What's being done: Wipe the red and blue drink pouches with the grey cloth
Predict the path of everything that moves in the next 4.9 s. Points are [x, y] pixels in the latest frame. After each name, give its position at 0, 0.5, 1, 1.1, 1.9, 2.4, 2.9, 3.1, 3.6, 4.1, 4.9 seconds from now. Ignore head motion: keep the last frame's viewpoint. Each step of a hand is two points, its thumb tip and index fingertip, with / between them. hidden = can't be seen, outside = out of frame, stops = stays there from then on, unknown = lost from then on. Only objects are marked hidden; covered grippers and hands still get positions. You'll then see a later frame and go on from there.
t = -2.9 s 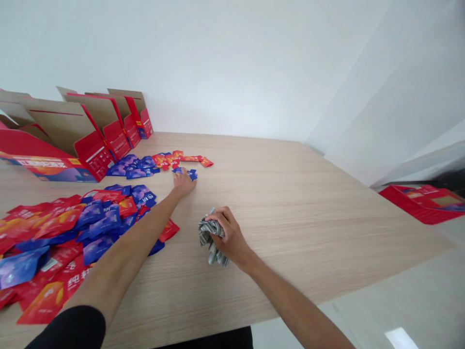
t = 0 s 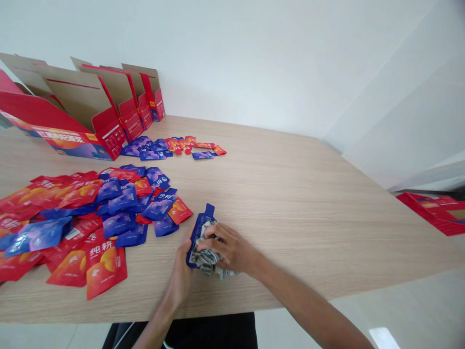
grey striped cloth: [209, 258] [218, 239] [216, 240] [222, 231] [213, 246] [236, 224] [238, 229] [227, 237] [206, 263] [219, 235] [216, 237]
blue drink pouch: [200, 238] [200, 242] [200, 243] [204, 247] [204, 240] [209, 251] [202, 244] [203, 246] [201, 233] [210, 252] [208, 253]
left hand: [193, 236]/[203, 229] [191, 239]/[197, 225] [192, 238]/[201, 228] [198, 242]/[205, 232] [199, 240]/[202, 240] [206, 243]/[216, 234] [198, 239]/[209, 232] [195, 236]/[208, 233] [194, 233]/[207, 226] [205, 238]/[213, 232] [201, 237]/[210, 231]
right hand: [205, 253]/[197, 250] [214, 234]/[207, 230] [215, 236]/[206, 231] [218, 226]/[212, 220] [211, 241]/[203, 237] [236, 212]/[232, 205] [236, 216]/[232, 211] [222, 231]/[219, 224] [205, 265]/[198, 262] [217, 229]/[208, 224] [213, 234]/[204, 231]

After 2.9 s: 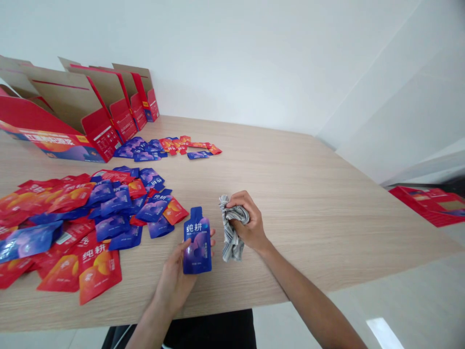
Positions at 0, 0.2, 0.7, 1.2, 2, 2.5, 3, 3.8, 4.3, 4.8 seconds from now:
grey striped cloth: [232, 227] [221, 236] [201, 263] [214, 234] [211, 236] [204, 261] [214, 236] [219, 228] [215, 232] [214, 233]
blue drink pouch: [197, 243] [198, 246] [196, 233] [205, 251] [203, 252] [197, 235] [197, 246] [172, 237] hidden hidden
left hand: [194, 239]/[205, 232] [190, 236]/[203, 232] [189, 233]/[202, 226] [200, 237]/[208, 231] [196, 237]/[205, 230] [189, 234]/[201, 228] [190, 237]/[201, 228] [181, 234]/[168, 214] unknown
right hand: [230, 214]/[226, 210] [216, 230]/[213, 223] [201, 264]/[193, 262] [212, 228]/[203, 224] [208, 234]/[199, 230] [201, 262]/[193, 261] [210, 233]/[201, 228] [217, 221]/[209, 217] [215, 226]/[205, 222] [215, 228]/[204, 223]

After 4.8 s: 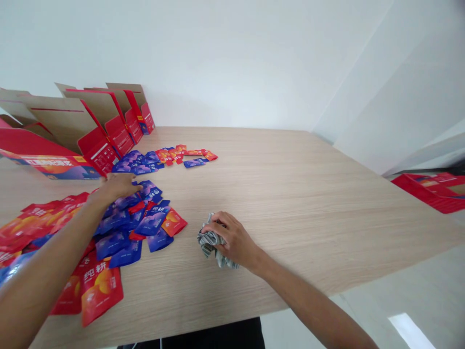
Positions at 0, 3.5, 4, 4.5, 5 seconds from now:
grey striped cloth: [212, 242] [218, 241] [209, 261] [210, 261] [224, 235]
blue drink pouch: [195, 163] [200, 257] [186, 247] [197, 248] [211, 269]
left hand: [142, 184]/[135, 177] [192, 262]/[207, 261] [177, 253]/[192, 242] [189, 256]/[202, 246] [211, 271]/[212, 244]
right hand: [213, 237]/[201, 233] [210, 235]/[206, 230] [202, 260]/[197, 255] [201, 262]/[198, 252] [219, 225]/[215, 220]

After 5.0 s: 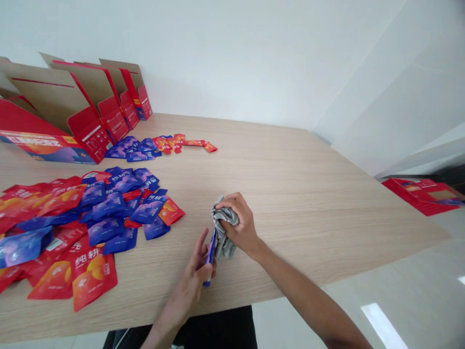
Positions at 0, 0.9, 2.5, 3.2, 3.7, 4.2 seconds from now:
grey striped cloth: [225, 226] [202, 261] [223, 222] [221, 225] [220, 223] [216, 222]
blue drink pouch: [211, 258] [193, 226] hidden hidden hidden hidden
left hand: [210, 260]/[210, 235] [184, 229]/[196, 227] unknown
right hand: [219, 216]/[216, 210] [196, 258]/[187, 257] [223, 210]/[217, 204] [223, 218]/[213, 210] [225, 218]/[212, 209] [225, 223]/[210, 211]

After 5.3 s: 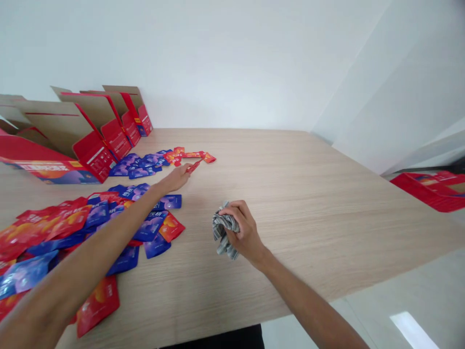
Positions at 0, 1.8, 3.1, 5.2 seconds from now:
grey striped cloth: [225, 232] [223, 252] [204, 276] [222, 245]
red drink pouch: [193, 168] [215, 248] [183, 239] [109, 194]
left hand: [191, 174]/[195, 170] [216, 254]/[218, 241] [177, 237]/[194, 226] [125, 193]/[100, 184]
right hand: [228, 223]/[218, 215] [217, 237]/[213, 233] [196, 272]/[191, 266] [220, 228]/[214, 224]

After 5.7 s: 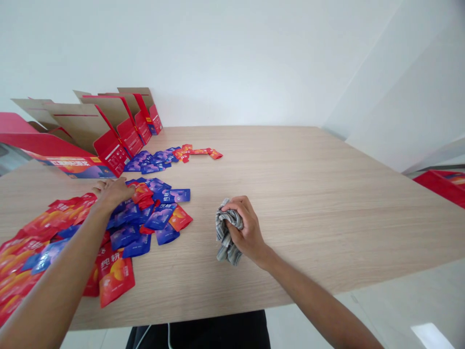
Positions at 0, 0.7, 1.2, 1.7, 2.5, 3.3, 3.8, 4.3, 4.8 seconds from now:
grey striped cloth: [227, 232] [230, 223] [230, 220] [230, 220] [234, 217] [222, 241] [222, 241] [214, 253] [229, 228]
red drink pouch: [179, 154] [179, 154] [186, 152] [198, 160] [207, 165] [205, 212] [206, 241] [192, 222] [206, 247]
left hand: [137, 186]/[125, 182] [189, 169]/[187, 163] [198, 165]/[195, 160] [202, 168]/[201, 162] [205, 172]/[203, 167] [209, 202]/[219, 210] [217, 233]/[225, 235] [199, 225]/[213, 228] [222, 248]/[226, 238]
right hand: [227, 218]/[222, 212] [230, 213]/[224, 207] [231, 215]/[224, 206] [233, 216]/[225, 206] [234, 208]/[228, 201] [219, 225]/[213, 220] [218, 228]/[212, 223] [210, 241]/[203, 234] [228, 214]/[224, 209]

